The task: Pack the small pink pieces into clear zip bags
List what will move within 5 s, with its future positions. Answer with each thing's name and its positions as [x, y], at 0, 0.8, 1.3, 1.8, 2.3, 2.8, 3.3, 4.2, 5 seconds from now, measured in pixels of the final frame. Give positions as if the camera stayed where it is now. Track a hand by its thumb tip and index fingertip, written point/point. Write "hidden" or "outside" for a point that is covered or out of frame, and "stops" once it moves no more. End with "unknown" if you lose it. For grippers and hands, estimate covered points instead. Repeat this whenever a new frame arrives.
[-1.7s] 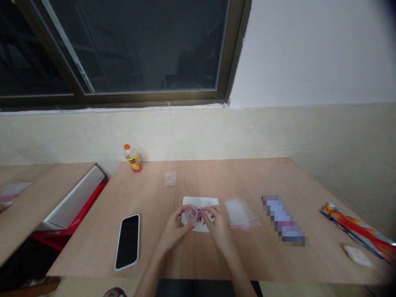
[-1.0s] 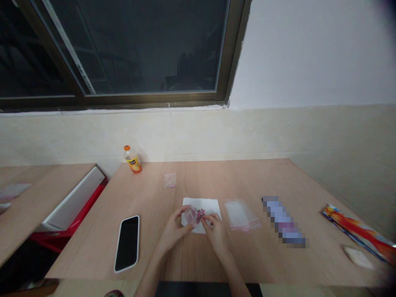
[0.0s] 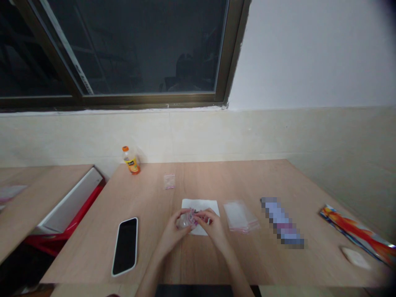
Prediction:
small clear zip bag: [187, 219] [187, 216] [191, 217] [190, 216] [189, 216] [191, 218] [191, 215] [199, 222] [198, 220]
left hand: [194, 226]/[191, 212] [190, 224]/[185, 207] [195, 226]/[190, 208] [193, 225]/[189, 207] [194, 225]/[188, 207] [196, 227]/[192, 208] [197, 221]/[187, 203] [195, 214]/[196, 219] [190, 208]/[193, 211]
right hand: [196, 215]/[196, 217] [199, 220]/[196, 221] [200, 213]/[197, 212] [205, 226]/[204, 222] [205, 223]/[204, 223] [198, 216]/[195, 212] [195, 229]/[197, 204] [208, 211]/[204, 210] [205, 212]/[202, 212]

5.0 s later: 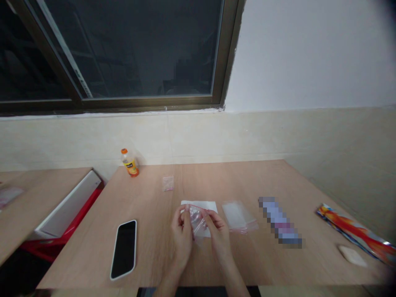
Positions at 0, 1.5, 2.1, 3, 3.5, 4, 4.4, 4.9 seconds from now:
small clear zip bag: [196, 221] [197, 221] [185, 213] [169, 183] stops
left hand: [189, 209]/[191, 212] [199, 213]/[200, 215] [185, 206]/[186, 207] [165, 177]/[165, 176] [164, 186]/[165, 178] [166, 191]/[169, 186] [176, 201]/[177, 193] [206, 231]/[210, 221]
right hand: [203, 212]/[200, 213] [202, 214]/[201, 214] [189, 205]/[185, 206] unknown

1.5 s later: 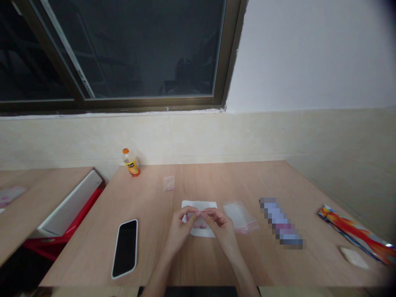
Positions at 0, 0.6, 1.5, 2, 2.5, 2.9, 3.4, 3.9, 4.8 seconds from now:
small clear zip bag: [199, 221] [187, 212] [170, 183] stops
small clear zip bag: hidden hidden hidden hidden hidden hidden [236, 217] [240, 213] [202, 222]
left hand: [200, 213]/[201, 215] [186, 206]/[188, 207] [166, 176]/[166, 176] [165, 186]/[166, 178] [167, 191]/[170, 185] [177, 201]/[178, 193] [207, 231]/[211, 221] [213, 241]/[218, 222] [195, 222]/[199, 222]
right hand: [203, 214]/[202, 214] [190, 205]/[186, 206] unknown

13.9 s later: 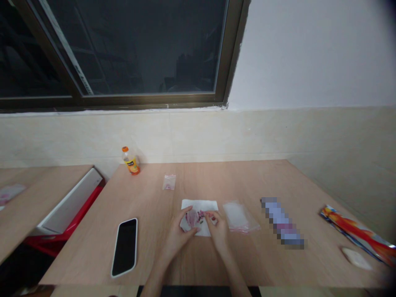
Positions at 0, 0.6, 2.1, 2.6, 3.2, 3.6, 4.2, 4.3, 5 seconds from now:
small clear zip bag: [191, 219] [192, 219] [191, 219] [190, 218] [192, 222] [189, 228] [196, 243] [194, 242] [194, 257]
left hand: [195, 229]/[192, 208] [197, 229]/[194, 211] [197, 227]/[192, 210] [194, 227]/[190, 209] [196, 230]/[192, 211] [196, 234]/[190, 218] [186, 228]/[187, 232] [184, 228]/[185, 232] [192, 233]/[194, 236]
right hand: [206, 213]/[204, 214] [204, 211]/[202, 212] [199, 213]/[197, 211] [203, 222]/[205, 220] [201, 218]/[198, 210] [194, 234]/[191, 237] [204, 231]/[202, 229] [204, 233]/[202, 223] [200, 236]/[198, 240]

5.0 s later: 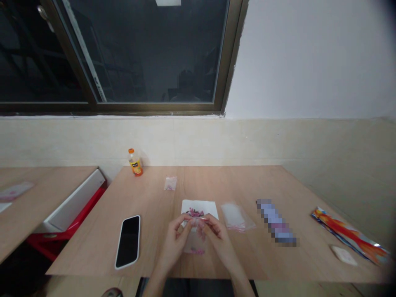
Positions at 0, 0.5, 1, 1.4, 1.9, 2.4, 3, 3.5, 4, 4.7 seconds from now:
small clear zip bag: [195, 237] [198, 230] [193, 229] [192, 226] [181, 198] [170, 185] stops
small clear zip bag: hidden hidden hidden hidden hidden hidden hidden [230, 212] [231, 213] [204, 219]
left hand: [193, 221]/[195, 225] [195, 215]/[197, 215] [192, 215]/[194, 217] [192, 216]/[193, 219] [177, 203]/[175, 198] [167, 187]/[167, 186] [189, 198]/[190, 194] [231, 229]/[236, 224] [225, 213]/[227, 213] [203, 226]/[204, 211]
right hand: [200, 222]/[198, 227] [206, 216]/[202, 217] [199, 214]/[196, 217] [194, 214]/[193, 218] [185, 187]/[182, 189] [174, 195]/[170, 189] [202, 202]/[197, 192] [239, 225]/[238, 212] [242, 213]/[240, 208] [206, 222]/[203, 214]

